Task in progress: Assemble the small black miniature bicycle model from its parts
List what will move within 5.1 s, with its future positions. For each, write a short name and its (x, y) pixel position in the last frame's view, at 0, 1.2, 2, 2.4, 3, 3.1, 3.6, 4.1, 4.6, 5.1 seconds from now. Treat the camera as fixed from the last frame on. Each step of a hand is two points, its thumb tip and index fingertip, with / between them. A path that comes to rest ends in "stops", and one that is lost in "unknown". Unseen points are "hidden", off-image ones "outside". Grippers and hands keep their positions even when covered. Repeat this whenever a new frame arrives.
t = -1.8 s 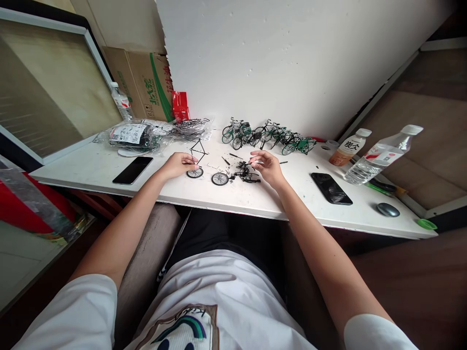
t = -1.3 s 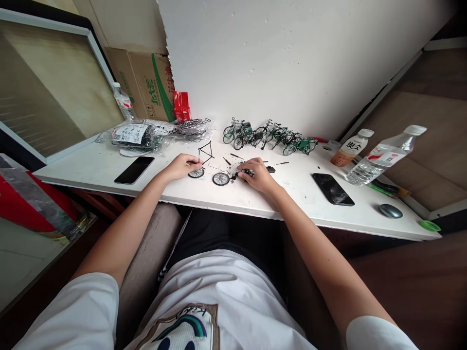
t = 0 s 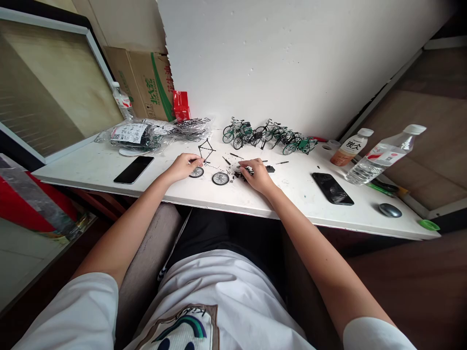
black miniature bicycle frame: (206, 151) (196, 149) (204, 152) (203, 157) (203, 156) (203, 156) (203, 156) (203, 156) hidden hidden
small black bicycle part: hidden hidden hidden hidden hidden hidden (233, 173) (228, 161) (232, 161) (233, 162)
left hand: (206, 159)/(204, 166) (194, 160)/(197, 160) (198, 162)/(200, 163) (208, 157)/(210, 148) (222, 164)/(225, 157) (222, 164)/(223, 158) (230, 168)/(227, 164) (231, 165)/(227, 162) (234, 164)/(230, 162) (234, 168)/(232, 164)
right hand: (241, 168)/(237, 164) (253, 173)/(250, 171) (249, 163)/(248, 166) (244, 159)/(243, 168) (236, 171)/(233, 173) (237, 174)/(232, 176) (235, 177)/(232, 179) (232, 167)/(229, 160) (236, 162)/(238, 159) (234, 167)/(239, 164)

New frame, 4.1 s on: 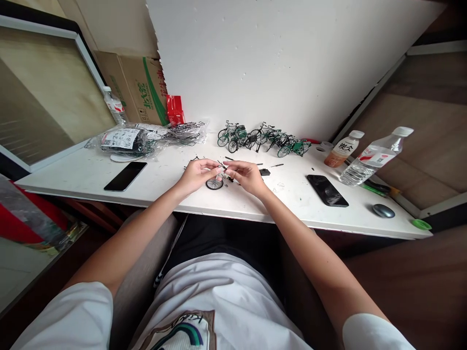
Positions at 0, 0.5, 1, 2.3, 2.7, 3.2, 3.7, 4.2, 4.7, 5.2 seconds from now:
left hand: (225, 170)/(221, 167) (227, 169)/(224, 167) (228, 173)/(226, 169) (230, 169)/(228, 166) (226, 167)/(224, 161) (223, 166)/(225, 170) (223, 165)/(225, 171) (228, 170)/(223, 169) (233, 176)/(226, 176) (226, 166)/(221, 158)
right hand: (226, 172)/(224, 165) (229, 168)/(232, 164) (228, 172)/(233, 169) (232, 167)/(231, 165) (229, 165)/(229, 163) (226, 169)/(226, 168) (225, 173)/(226, 169) (231, 167)/(233, 169) (233, 171)/(234, 174) (236, 155)/(235, 159)

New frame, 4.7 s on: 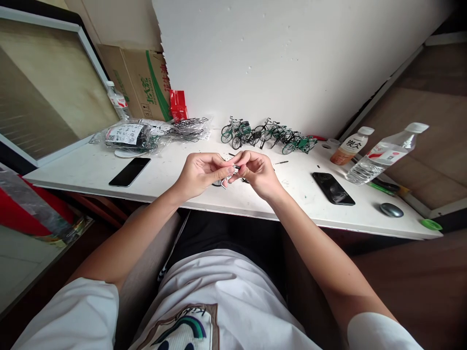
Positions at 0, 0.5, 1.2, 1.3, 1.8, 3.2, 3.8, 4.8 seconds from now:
small black bicycle part: (235, 166) (235, 157) (246, 170) hidden hidden hidden hidden hidden
tiny thin black bicycle rod: hidden hidden hidden hidden hidden hidden (241, 172) (228, 170)
left hand: (239, 172)/(231, 172) (231, 162)/(226, 154) (226, 165)/(220, 162) (224, 165)/(217, 162) (222, 166)/(216, 163) (224, 167)/(219, 163) (224, 168)/(218, 164) (228, 170)/(223, 164)
right hand: (239, 167)/(239, 170) (241, 151)/(240, 155) (248, 170)/(244, 170) (245, 172)/(244, 166) (251, 161)/(254, 156) (248, 173)/(243, 176) (244, 171)/(240, 173) (233, 170)/(229, 169)

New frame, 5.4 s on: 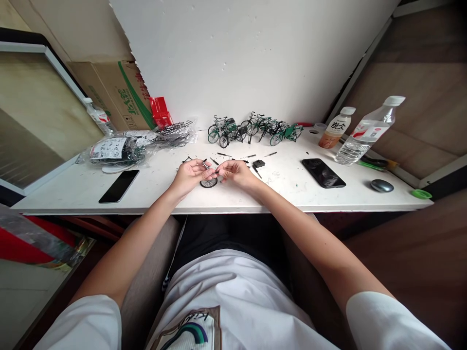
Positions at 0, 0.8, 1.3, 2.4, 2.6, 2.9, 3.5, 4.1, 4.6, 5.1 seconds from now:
tiny thin black bicycle rod: (215, 172) (213, 175) (213, 170) (212, 169) (211, 168) (210, 169) (213, 167) (209, 165) (200, 163) (199, 164)
left hand: (215, 171)/(209, 166) (218, 173)/(205, 171) (214, 166)/(205, 166) (213, 166)/(206, 167) (214, 168)/(207, 163) (213, 167)/(206, 163) (213, 168)/(209, 164) (210, 165)/(207, 162) (204, 167)/(201, 164) (203, 166)/(199, 164)
right hand: (217, 172)/(217, 173) (210, 178)/(217, 179) (212, 171)/(215, 166) (212, 172)/(214, 169) (213, 169)/(216, 160) (210, 173)/(218, 154) (214, 168)/(213, 168) (231, 155)/(224, 150) (249, 154)/(240, 151) (234, 170)/(230, 170)

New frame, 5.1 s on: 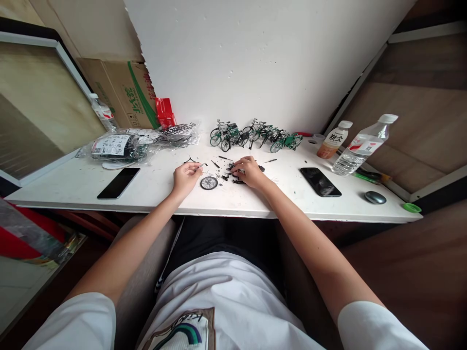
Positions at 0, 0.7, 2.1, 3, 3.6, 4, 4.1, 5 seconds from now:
small clear bag of screws: hidden hidden (207, 162) (215, 167) (219, 172) stops
left hand: (204, 168)/(201, 166) (188, 155)/(187, 156) (208, 164)/(211, 163) (210, 167)/(217, 162) (220, 174)/(220, 168) (215, 175)/(220, 168) (215, 173)/(220, 168) (221, 173)/(222, 169)
right hand: (235, 173)/(231, 173) (239, 165)/(233, 166) (238, 162)/(233, 161) (233, 156)/(234, 160) (223, 166)/(224, 169) stops

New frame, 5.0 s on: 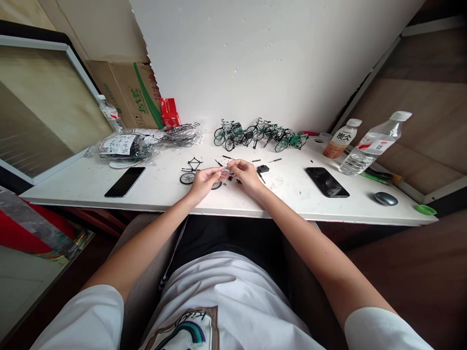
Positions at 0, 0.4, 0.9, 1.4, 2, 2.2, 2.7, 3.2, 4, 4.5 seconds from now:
left hand: (225, 172)/(226, 168) (224, 172)/(225, 169) (223, 174)/(224, 170) (224, 174)/(224, 170) (222, 173)/(223, 169) (225, 174)/(224, 170) (226, 173)/(222, 169) (223, 171)/(220, 170) (214, 163)/(213, 164) (214, 165)/(215, 166)
right hand: (228, 165)/(228, 166) (227, 166)/(227, 166) (226, 166)/(227, 167) (225, 166)/(227, 168) (225, 166)/(227, 168) (228, 162)/(226, 168) (231, 158)/(225, 170) (229, 160)/(225, 173) (229, 177)/(227, 177) (232, 175)/(227, 173)

